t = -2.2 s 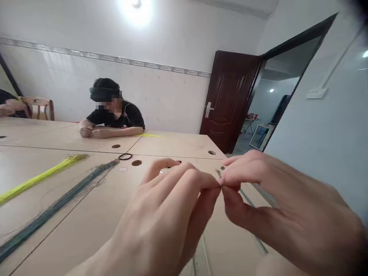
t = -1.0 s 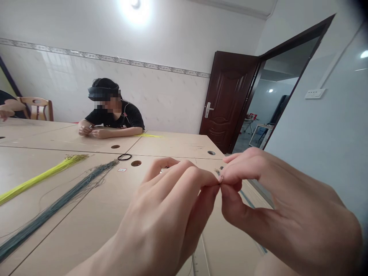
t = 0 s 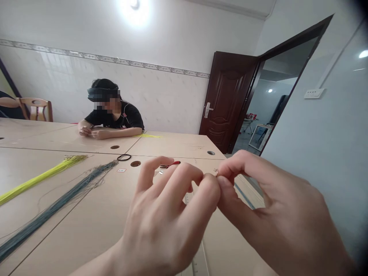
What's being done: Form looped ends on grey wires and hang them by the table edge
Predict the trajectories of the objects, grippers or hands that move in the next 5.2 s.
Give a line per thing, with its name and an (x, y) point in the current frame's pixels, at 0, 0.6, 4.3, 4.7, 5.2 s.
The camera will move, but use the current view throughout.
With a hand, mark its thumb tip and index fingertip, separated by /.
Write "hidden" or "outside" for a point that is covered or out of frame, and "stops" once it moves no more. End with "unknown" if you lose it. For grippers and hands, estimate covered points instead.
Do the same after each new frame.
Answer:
red and black pliers: (177, 163) hidden (191, 135) (220, 144) (198, 160)
thin grey wire with gold clasp: (217, 175) (214, 174) (102, 214) (140, 203) (140, 177)
left hand: (199, 186)/(212, 191) (203, 182)/(207, 195) (139, 139)/(142, 156) (161, 146)/(163, 164) (140, 171)/(153, 179)
right hand: (216, 180)/(224, 191) (220, 178)/(220, 188) (189, 123)/(171, 127) (218, 129)/(205, 121) (201, 148)/(190, 147)

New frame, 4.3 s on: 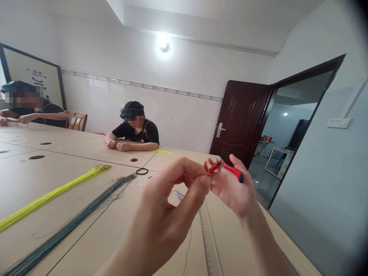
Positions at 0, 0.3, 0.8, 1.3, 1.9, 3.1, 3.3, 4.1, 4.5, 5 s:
red and black pliers: (225, 166) (258, 181) (242, 193) (252, 215) (239, 188) (257, 201) (258, 202) (259, 203) (253, 199) (218, 183)
thin grey wire with gold clasp: (190, 234) (209, 229) (206, 207) (207, 196) (206, 191) (231, 242) (229, 244) (230, 246) (224, 242) (209, 233)
left hand: (206, 176)/(209, 189) (219, 181)/(219, 196) (202, 200)/(219, 211) (198, 189)/(215, 201) (204, 187)/(215, 196) (237, 198)/(239, 208) (236, 199)/(238, 210) (238, 198)/(240, 213) (228, 194)/(233, 205) (231, 218)/(214, 246)
right hand: (227, 158)/(208, 157) (257, 168)/(242, 158) (248, 186)/(235, 182) (245, 211)/(230, 186) (211, 210)/(223, 182) (252, 195)/(247, 186) (251, 195)/(247, 189) (252, 195)/(251, 197) (249, 193)/(248, 195) (220, 193)/(215, 187)

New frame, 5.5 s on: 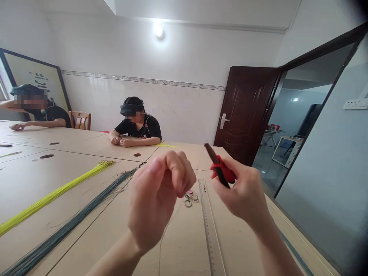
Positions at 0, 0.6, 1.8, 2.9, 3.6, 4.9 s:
red and black pliers: (219, 166) (219, 169) (210, 185) (229, 192) stops
thin grey wire with gold clasp: (165, 228) (184, 219) (196, 219) (210, 228) (206, 229) (206, 242)
left hand: (168, 152)/(173, 194) (199, 158)/(203, 160) (203, 171)/(206, 181) (217, 179)/(223, 188) (212, 177)/(218, 187) (224, 195)/(229, 205)
right hand: (216, 176)/(212, 173) (219, 180)/(216, 176) (210, 189)/(214, 185) (233, 174)/(228, 180) (233, 178)/(231, 182) (232, 193)/(235, 198)

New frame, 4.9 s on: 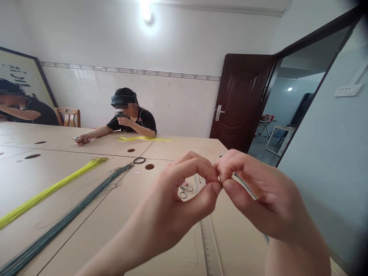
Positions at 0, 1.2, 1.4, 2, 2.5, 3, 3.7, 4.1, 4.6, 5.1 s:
clear plastic ruler: (208, 238) (208, 238) (208, 238) (208, 238) (208, 238) (208, 238) (208, 238) (203, 241) outside hidden
thin grey wire with gold clasp: (194, 234) (196, 234) (198, 234) (198, 236) (198, 234) (198, 232) (187, 220) (171, 211) (188, 256) (187, 227)
left hand: (214, 184)/(219, 194) (212, 186)/(218, 193) (211, 181)/(218, 188) (215, 181)/(220, 191) (214, 181)/(220, 195) (211, 175)/(217, 188) (197, 162)/(203, 173) (173, 164)/(182, 166) (202, 207)/(202, 215) (188, 232)/(188, 243)
right hand: (223, 182)/(226, 187) (224, 186)/(228, 192) (224, 181)/(226, 187) (224, 184)/(228, 191) (232, 183)/(235, 189) (232, 182)/(234, 186) (210, 183)/(216, 202) outside/(208, 264) outside unknown

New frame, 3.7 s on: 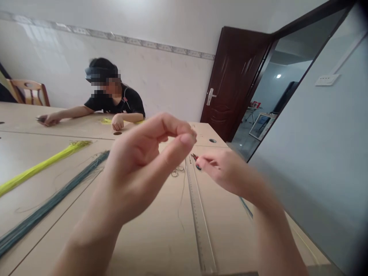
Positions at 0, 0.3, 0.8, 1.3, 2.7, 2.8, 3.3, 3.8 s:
clear plastic ruler: (198, 215) (192, 210) (195, 247) hidden (214, 234) stops
thin grey wire with gold clasp: (183, 188) (166, 182) (181, 220) (179, 199) (182, 209) stops
left hand: (193, 134)/(199, 144) (167, 137)/(177, 138) (193, 180)/(194, 187) (180, 204)/(179, 212) (184, 231)/(186, 230) (184, 230)/(186, 230) (183, 232)/(185, 231) (182, 227)/(185, 228)
right hand: (201, 160)/(206, 177) (204, 246)/(196, 225) outside unknown

